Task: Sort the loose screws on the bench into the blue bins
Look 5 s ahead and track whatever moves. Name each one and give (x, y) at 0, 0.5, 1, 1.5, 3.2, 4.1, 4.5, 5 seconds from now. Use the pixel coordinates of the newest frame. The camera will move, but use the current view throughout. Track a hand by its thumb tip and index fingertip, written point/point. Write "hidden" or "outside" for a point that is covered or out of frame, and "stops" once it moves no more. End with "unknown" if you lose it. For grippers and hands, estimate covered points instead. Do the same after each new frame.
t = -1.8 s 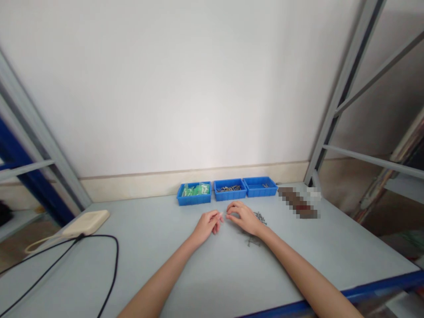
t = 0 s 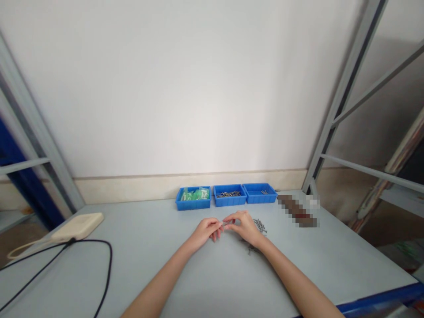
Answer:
small metal screw: (223, 223) (225, 227) (224, 222) (255, 182) hidden hidden hidden hidden
small metal screw: hidden hidden hidden hidden (226, 217) (225, 226) (227, 224) (223, 224)
left hand: (224, 224)/(223, 232) (224, 222)/(221, 232) (224, 220)/(223, 228) (217, 213)/(222, 231) (225, 223)/(227, 228) (225, 224)/(225, 235) (226, 225)/(225, 234) (224, 222)/(224, 231)
right hand: (224, 226)/(224, 225) (227, 225)/(227, 236) (227, 221)/(227, 229) (252, 184)/(255, 187) (224, 213)/(225, 221) (226, 228)/(228, 229) (227, 222)/(228, 228) (226, 223)/(226, 225)

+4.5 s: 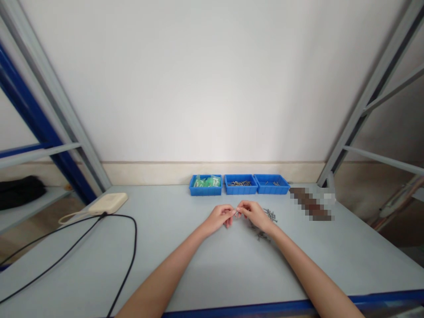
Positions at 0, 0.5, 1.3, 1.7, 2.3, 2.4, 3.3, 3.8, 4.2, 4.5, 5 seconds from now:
right hand: (237, 208)/(238, 214) (236, 209)/(236, 211) (236, 212)/(236, 212) (236, 213)/(236, 214) (271, 172)/(274, 170) (269, 184)/(272, 177) (234, 202)/(230, 202) (235, 206)/(234, 210) (235, 208)/(234, 210) stops

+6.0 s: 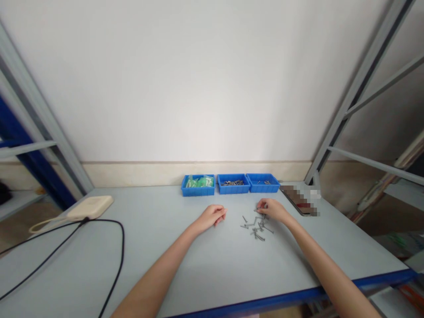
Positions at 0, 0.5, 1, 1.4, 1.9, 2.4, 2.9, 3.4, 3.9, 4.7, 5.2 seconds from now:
small metal screw: (256, 210) (228, 209) (228, 209) (227, 211) (235, 203) hidden hidden hidden hidden hidden hidden
small metal screw: hidden hidden hidden hidden hidden hidden hidden (251, 203) (226, 204) (228, 206) (227, 210)
right hand: (260, 211)/(259, 210) (229, 208)/(231, 206) (230, 208)/(229, 215) (229, 210)/(230, 219) (238, 200)/(239, 211) (250, 202)/(250, 199) (252, 209)/(249, 207) (257, 204)/(253, 205) (229, 202)/(222, 202) (230, 205)/(226, 205) (228, 211)/(228, 211)

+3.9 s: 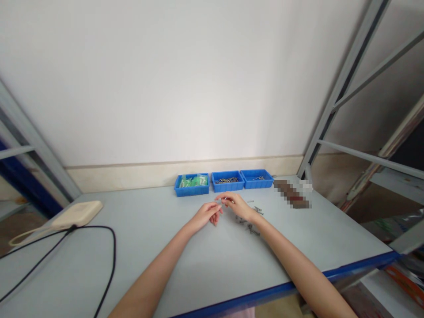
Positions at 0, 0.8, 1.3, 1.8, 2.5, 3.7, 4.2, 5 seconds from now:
right hand: (224, 200)/(217, 200) (224, 203)/(221, 203) (222, 208)/(223, 208) (222, 205)/(224, 211) (223, 205)/(224, 207) (253, 202)/(252, 199) (223, 209)/(224, 209) (225, 210)/(225, 212)

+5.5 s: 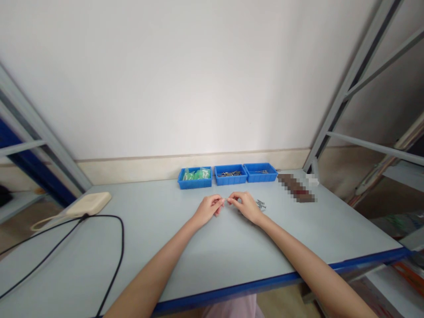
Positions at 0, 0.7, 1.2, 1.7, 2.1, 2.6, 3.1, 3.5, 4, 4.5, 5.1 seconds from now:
small metal screw: hidden hidden hidden hidden hidden (224, 198) (227, 200) (226, 201) (226, 200) (226, 201) (232, 201)
right hand: (227, 199)/(228, 205) (227, 201)/(228, 202) (228, 201)/(229, 208) (260, 164)/(263, 161) (257, 201)/(256, 201) (227, 198)/(227, 199) (229, 201)/(228, 202) (229, 201)/(228, 202) (228, 201)/(227, 202) (229, 202)/(228, 204) (235, 195)/(234, 202)

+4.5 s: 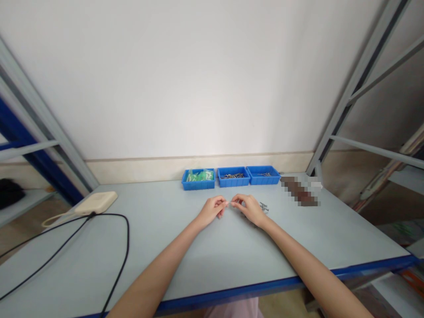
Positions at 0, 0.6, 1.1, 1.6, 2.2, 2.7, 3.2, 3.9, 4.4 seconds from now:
small metal screw: hidden hidden hidden (245, 199) (228, 202) stops
right hand: (232, 204)/(231, 206) (238, 197)/(237, 204) (260, 201)/(258, 198) (245, 198)/(244, 199) (229, 204)/(228, 202) (231, 200)/(231, 205) stops

